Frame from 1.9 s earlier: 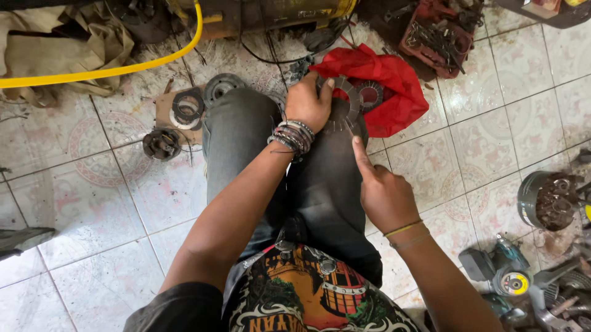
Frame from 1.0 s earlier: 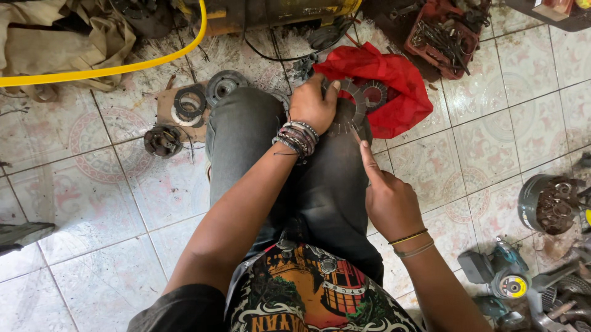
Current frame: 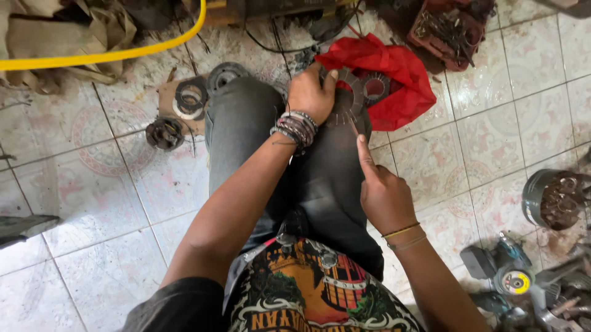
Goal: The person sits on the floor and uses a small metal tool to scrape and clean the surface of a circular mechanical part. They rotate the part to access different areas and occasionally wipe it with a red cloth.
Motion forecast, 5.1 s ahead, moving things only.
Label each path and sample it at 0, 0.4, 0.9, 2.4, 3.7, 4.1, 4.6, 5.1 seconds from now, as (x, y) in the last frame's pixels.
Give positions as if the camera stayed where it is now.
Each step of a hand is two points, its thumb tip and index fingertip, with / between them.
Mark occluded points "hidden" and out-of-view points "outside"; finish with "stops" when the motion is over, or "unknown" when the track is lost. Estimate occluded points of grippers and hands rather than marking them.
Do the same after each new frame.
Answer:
ring-shaped clutch friction plate: (341, 97) (340, 95) (341, 96) (339, 95) (339, 97) (339, 97) (349, 96) (342, 84)
thin metal hacksaw blade: (356, 129) (355, 128) (354, 124) (355, 128) (354, 123) (354, 124) (399, 146) (369, 117)
left hand: (335, 73)/(326, 74) (334, 74)/(325, 78) (333, 72)/(326, 80) (332, 71)/(324, 81) (333, 71)/(325, 82) (335, 73)/(325, 75) (341, 70)/(341, 74) (326, 59)/(328, 70)
right hand: (373, 178)/(359, 137) (372, 178)/(358, 135) (369, 175)/(359, 133) (373, 180)/(360, 137) (371, 177)/(358, 134) (370, 172)/(356, 132) (402, 163)/(415, 129) (388, 128)/(377, 109)

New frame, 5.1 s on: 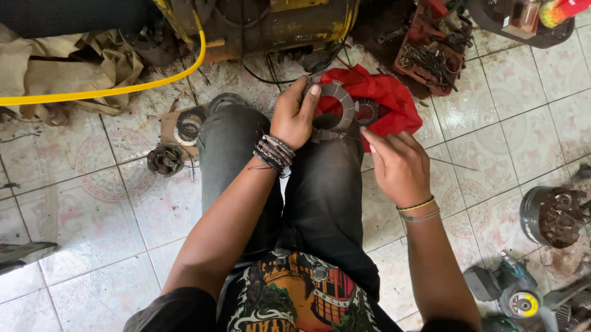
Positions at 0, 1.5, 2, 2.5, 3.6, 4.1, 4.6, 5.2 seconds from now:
ring-shaped clutch friction plate: (329, 109) (303, 99) (321, 109) (335, 119) (313, 102) stops
thin metal hacksaw blade: (356, 137) (345, 131) (344, 140) (349, 142) (352, 148) stops
left hand: (314, 87)/(316, 96) (274, 78)/(286, 88) (298, 88)/(304, 97) (318, 97)/(321, 107) (289, 83)/(292, 99) (289, 84)/(291, 102) (288, 82)/(289, 102) (289, 83)/(294, 98)
right hand: (374, 147)/(362, 131) (354, 146)/(343, 143) (353, 152)/(343, 167) (360, 153)/(354, 175) (363, 162)/(356, 178) stops

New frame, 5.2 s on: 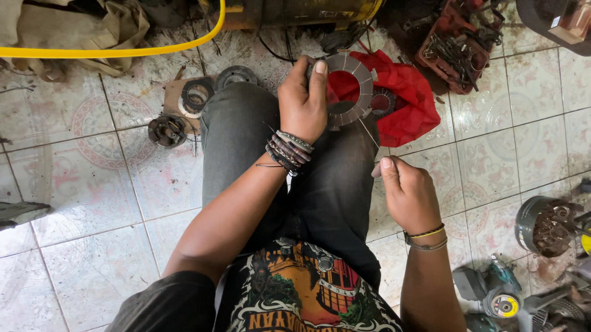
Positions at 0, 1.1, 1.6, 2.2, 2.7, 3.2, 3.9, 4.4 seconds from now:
ring-shaped clutch friction plate: (342, 89) (344, 89) (337, 85) (349, 96) (312, 79) (273, 83) outside outside
thin metal hacksaw blade: (374, 142) (374, 143) (386, 141) (407, 103) (378, 140) (366, 131) outside (346, 3)
left hand: (320, 64)/(321, 82) (326, 66)/(323, 85) (313, 59)/(314, 77) (333, 64)/(331, 86) (285, 49)/(286, 70) (239, 53)/(250, 74) outside outside
right hand: (387, 162)/(376, 176) (381, 157)/(372, 172) (394, 158)/(377, 167) (380, 111)/(379, 130) (386, 146)/(382, 143) (354, 136)/(351, 131) outside (370, 4)/(370, 46)

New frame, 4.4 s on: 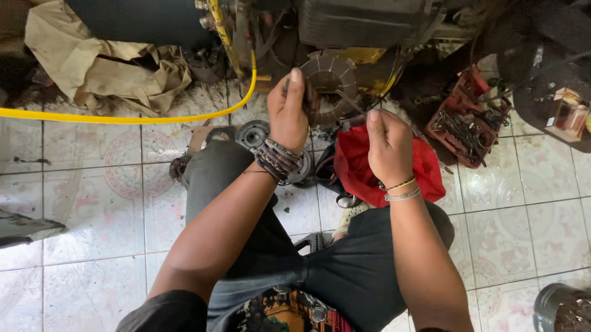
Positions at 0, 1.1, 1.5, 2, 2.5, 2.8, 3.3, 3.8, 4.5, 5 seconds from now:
ring-shaped clutch friction plate: (327, 88) (314, 91) (300, 82) (327, 99) (325, 100) (314, 94) (290, 80) (323, 98) (322, 96) (305, 90)
thin metal hacksaw blade: (356, 107) (362, 118) (379, 110) (346, 114) (343, 117) (343, 117) (360, 112) (337, 112) (340, 115) (344, 115)
left hand: (292, 73)/(307, 102) (285, 80)/(294, 106) (266, 71)/(283, 94) (299, 84)/(306, 111) (300, 87)/(308, 113) (285, 83)/(294, 109) (257, 66)/(268, 95) (297, 83)/(304, 109) (300, 86)/(304, 109) (277, 77)/(290, 102)
right hand: (375, 111)/(374, 139) (372, 117)/(375, 135) (395, 117)/(375, 131) (362, 119)/(366, 143) (355, 119)/(356, 132) (356, 120)/(361, 136) (373, 117)/(358, 132) (353, 119)/(360, 142) (350, 119)/(350, 134) (352, 118)/(357, 135)

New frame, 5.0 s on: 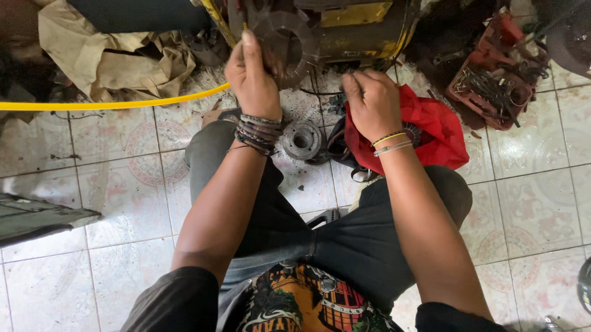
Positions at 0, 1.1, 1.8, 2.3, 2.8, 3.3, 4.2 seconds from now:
ring-shaped clutch friction plate: (282, 48) (308, 57) (292, 47) (289, 49) (328, 73) (358, 52) (349, 44)
thin metal hacksaw blade: (338, 73) (327, 69) (336, 73) (354, 59) (400, 60) (411, 60) (407, 61)
left hand: (246, 37)/(268, 65) (277, 45)/(289, 75) (257, 41)/(277, 62) (254, 32)/(269, 61) (311, 45)/(311, 74) (302, 45)/(320, 61) (342, 73)/(340, 81)
right hand: (347, 76)/(356, 95) (343, 75)/(354, 102) (344, 73)/(355, 97) (358, 74)/(340, 87) (380, 61)/(367, 92) (389, 57)/(377, 65) (380, 59)/(368, 69)

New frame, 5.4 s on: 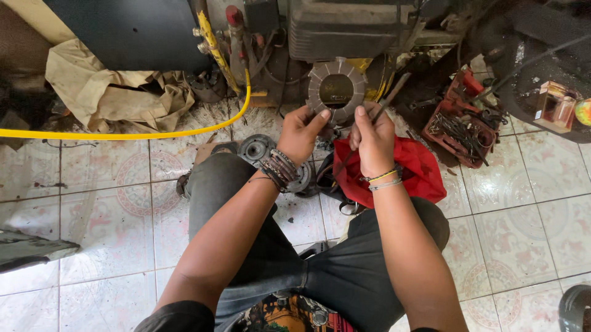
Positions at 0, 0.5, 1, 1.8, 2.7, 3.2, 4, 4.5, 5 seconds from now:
ring-shaped clutch friction plate: (336, 91) (325, 82) (327, 82) (327, 82) (329, 84) (355, 164) (353, 197) (362, 195) (361, 198)
thin metal hacksaw blade: (383, 106) (340, 102) (335, 101) (336, 105) (390, 96) (471, 203) (371, 230) stops
left hand: (328, 112)/(331, 119) (322, 106)/(326, 109) (323, 106)/(326, 109) (324, 108)/(327, 110) (327, 107)/(329, 110) (355, 181)/(351, 167) (348, 214)/(335, 212) (356, 168)/(341, 176) (352, 174)/(347, 179)
right hand: (361, 108)/(357, 114) (347, 119)/(334, 124) (341, 117)/(335, 123) (341, 118)/(337, 116) (387, 107)/(368, 112) (466, 211)/(488, 179) (373, 260)/(376, 227) stops

